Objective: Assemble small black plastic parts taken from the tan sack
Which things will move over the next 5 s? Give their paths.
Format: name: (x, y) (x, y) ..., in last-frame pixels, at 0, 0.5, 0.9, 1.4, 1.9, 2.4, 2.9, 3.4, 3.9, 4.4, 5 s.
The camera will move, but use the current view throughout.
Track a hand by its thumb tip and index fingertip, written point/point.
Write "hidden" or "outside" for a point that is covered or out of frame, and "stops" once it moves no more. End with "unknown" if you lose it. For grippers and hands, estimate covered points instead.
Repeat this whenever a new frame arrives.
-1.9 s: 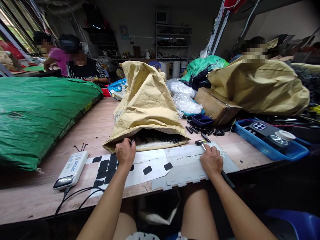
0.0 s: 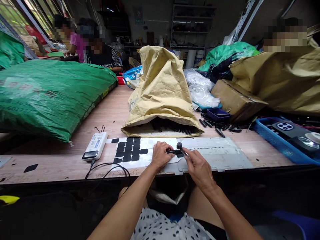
small hammer with black grip: (195, 168) (226, 156) stops
black plastic tube part: (174, 152) (174, 151) (175, 151) (174, 150) (174, 151) (176, 151) (180, 151) stops
left hand: (173, 154)/(173, 151) (173, 151)/(174, 150) (173, 150)/(174, 150) (174, 154)/(174, 149) (174, 154)/(174, 149) (175, 153)/(174, 149) (180, 154)/(179, 152) (176, 155)/(179, 155) (177, 155)/(181, 155) (174, 155)/(178, 153) (176, 154)/(178, 157)
right hand: (189, 156)/(184, 147) (219, 147)/(216, 140) (182, 154)/(181, 145) (179, 152)/(177, 150) (178, 153)/(177, 151) (178, 154)/(177, 151) (180, 155)/(181, 154) (179, 154)/(180, 156) (180, 154)/(182, 156) (178, 155)/(181, 156) (179, 154)/(181, 159)

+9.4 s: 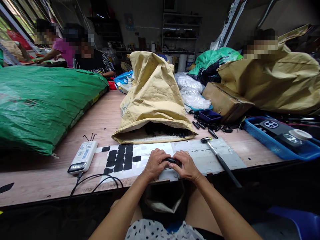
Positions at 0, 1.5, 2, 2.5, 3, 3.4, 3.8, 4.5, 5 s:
small hammer with black grip: (220, 159) (220, 159) (220, 159) (220, 159) (221, 161) (225, 160) (192, 175) (199, 172) (224, 160)
black plastic tube part: (171, 160) (175, 198) hidden hidden hidden hidden hidden hidden hidden
left hand: (169, 161)/(172, 159) (175, 200)/(176, 196) (167, 157)/(169, 155) (155, 135)/(156, 134) (165, 158)/(165, 153) (167, 160)/(168, 156) (168, 160)/(169, 157) (168, 159)/(169, 156) (167, 155)/(168, 157)
right hand: (169, 164)/(172, 162) (182, 152)/(178, 160) (181, 153)/(178, 161) (183, 151)/(179, 159) (203, 148)/(204, 146) (215, 149)/(217, 153) (185, 166)/(179, 156) (192, 162)/(187, 153) (207, 151)/(205, 146)

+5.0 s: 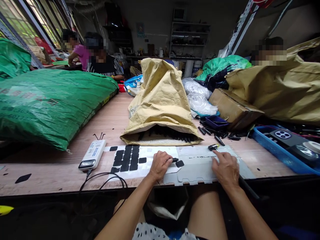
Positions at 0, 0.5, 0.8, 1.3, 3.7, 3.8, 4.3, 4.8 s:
left hand: (172, 159)/(173, 161) (172, 159)/(173, 163) (172, 161)/(173, 161) (171, 161)/(173, 163) (224, 202)/(237, 181) (189, 163)/(192, 153) (142, 138)/(139, 139) (170, 158)/(171, 155)
right hand: (213, 157)/(211, 152) (175, 162)/(177, 164) (174, 161)/(177, 164) (174, 161)/(177, 165) (185, 151)/(184, 158) (185, 151)/(184, 158) (185, 150)/(184, 157) (199, 150)/(198, 151)

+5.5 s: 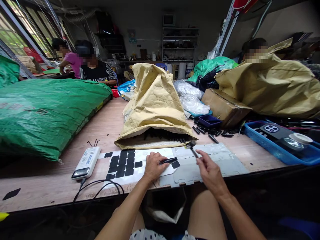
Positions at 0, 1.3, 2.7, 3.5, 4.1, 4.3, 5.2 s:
small hammer with black grip: (208, 169) (231, 166) stops
right hand: (199, 159)/(197, 153) (223, 155)/(223, 151) (168, 161)/(170, 162) (168, 164)/(171, 165) (170, 161)/(170, 163) (170, 164)/(170, 161) (169, 161)/(173, 165)

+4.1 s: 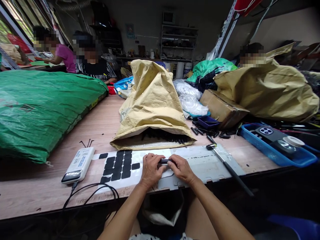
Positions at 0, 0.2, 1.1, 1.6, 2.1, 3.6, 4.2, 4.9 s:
small hammer with black grip: (227, 167) (227, 167) (227, 167) (227, 167) (227, 167) (227, 167) (230, 167) (187, 186)
black plastic tube part: (165, 161) (166, 162) (167, 163) (167, 164) (171, 182) hidden hidden hidden
black plastic tube part: hidden hidden hidden hidden hidden (157, 155) (163, 163) (161, 164)
left hand: (164, 165)/(166, 160) (165, 165)/(167, 161) (164, 165)/(167, 162) (164, 167)/(166, 165) (170, 188)/(173, 181) (154, 157)/(153, 158) (164, 166)/(164, 161) (165, 167)/(164, 165)
right hand: (169, 163)/(169, 165) (169, 166)/(168, 163) (168, 163)/(172, 167) (168, 164)/(172, 169) (178, 155)/(174, 156) (175, 155)/(173, 160) (220, 155)/(220, 155) (178, 171)/(168, 161)

